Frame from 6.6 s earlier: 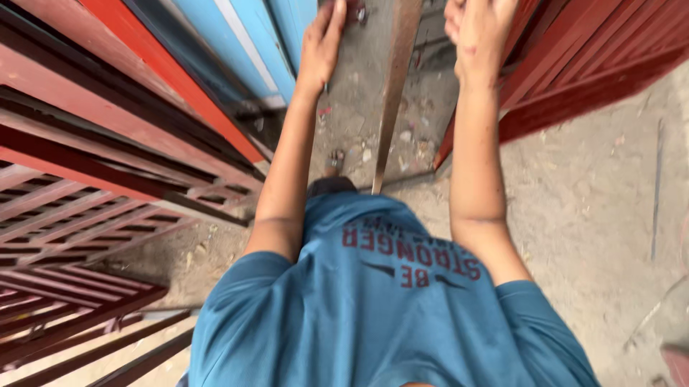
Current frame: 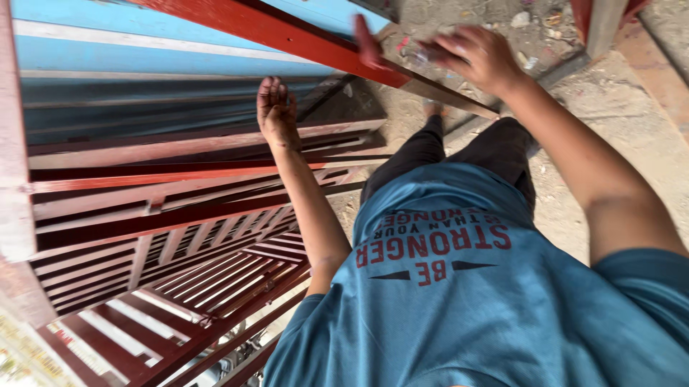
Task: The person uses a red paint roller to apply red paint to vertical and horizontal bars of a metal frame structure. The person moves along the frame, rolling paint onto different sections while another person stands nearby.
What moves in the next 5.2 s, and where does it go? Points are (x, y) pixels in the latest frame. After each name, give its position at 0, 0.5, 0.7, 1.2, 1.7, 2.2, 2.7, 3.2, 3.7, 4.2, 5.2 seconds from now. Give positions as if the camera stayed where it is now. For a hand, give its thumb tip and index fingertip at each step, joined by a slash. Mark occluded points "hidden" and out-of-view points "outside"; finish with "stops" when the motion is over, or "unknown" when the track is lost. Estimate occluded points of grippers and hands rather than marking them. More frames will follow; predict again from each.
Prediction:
red paint roller: (407, 54) (403, 41) (401, 35) (396, 18) outside outside outside outside outside outside (461, 24)
left hand: (284, 107)/(267, 78) (292, 101)/(275, 71) (288, 103)/(272, 76) (304, 90)/(294, 62) (316, 92)/(313, 64) (325, 93)/(324, 64) (336, 84)/(339, 54) (334, 83)/(338, 52) (336, 90)/(340, 62) (340, 86)/(346, 57) (391, 79)/(395, 60)

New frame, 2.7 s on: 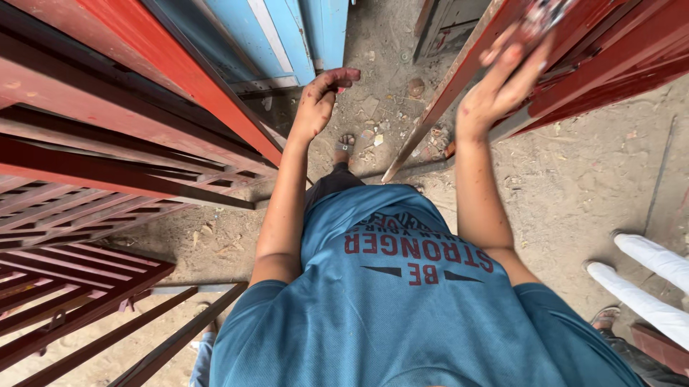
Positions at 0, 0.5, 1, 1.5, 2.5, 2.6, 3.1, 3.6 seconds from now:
red paint roller: (547, 13) (512, 31) (471, 95) (488, 72) (435, 110) (422, 96) (387, 40) (369, 26)
left hand: (328, 98)/(351, 75) (327, 96)/(351, 73) (324, 104)/(348, 82) (333, 102)/(359, 82) (392, 122)/(392, 109) (403, 126)/(399, 109) (389, 71)/(383, 56) (372, 45)/(356, 23)
right hand: (513, 58)/(543, 24) (487, 64)/(519, 40) (449, 121)/(471, 104) (460, 109)/(476, 88) (421, 135)/(433, 120) (413, 126)/(427, 107) (388, 94)/(408, 66) (428, 96)/(444, 75)

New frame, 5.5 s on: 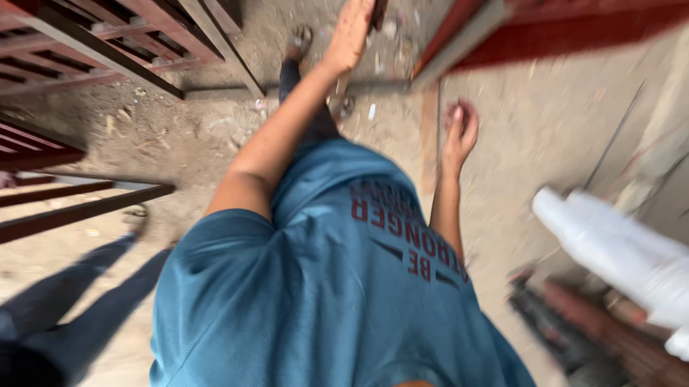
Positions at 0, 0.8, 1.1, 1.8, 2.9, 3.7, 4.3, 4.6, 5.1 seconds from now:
red paint roller: (379, 11) (437, 77) (397, 81) (433, 137) (373, 68) (384, 68) (411, 65) (386, 97) (378, 2)
left hand: (375, 1)/(381, 4) (423, 103)/(426, 73) (387, 130)/(384, 99) (238, 207)/(238, 200) (170, 202)/(142, 182) (156, 203)/(147, 180) (194, 152)/(189, 142) (240, 121)/(222, 116) (227, 19)/(208, 19)
right hand: (458, 112)/(462, 100) (417, 109)/(442, 88) (387, 125)/(399, 100) (421, 181)/(414, 146) (378, 98)/(362, 81) (379, 93)/(372, 87) (399, 99)/(394, 88) (380, 120)/(377, 110) (369, 33)/(385, 13)

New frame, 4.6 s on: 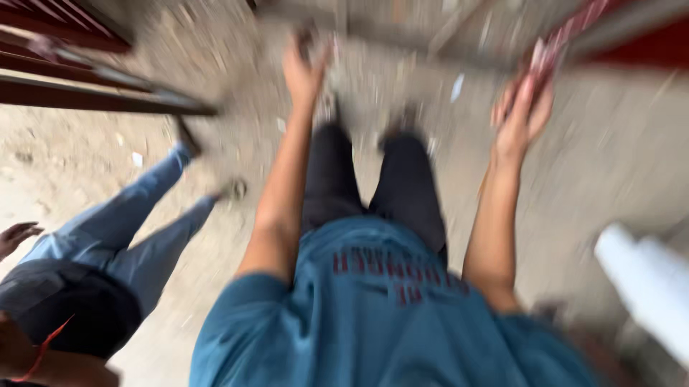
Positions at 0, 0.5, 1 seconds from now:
red paint roller: (551, 52) outside outside
left hand: (327, 48)/(309, 36) outside outside
right hand: (530, 81)/(525, 69) outside outside

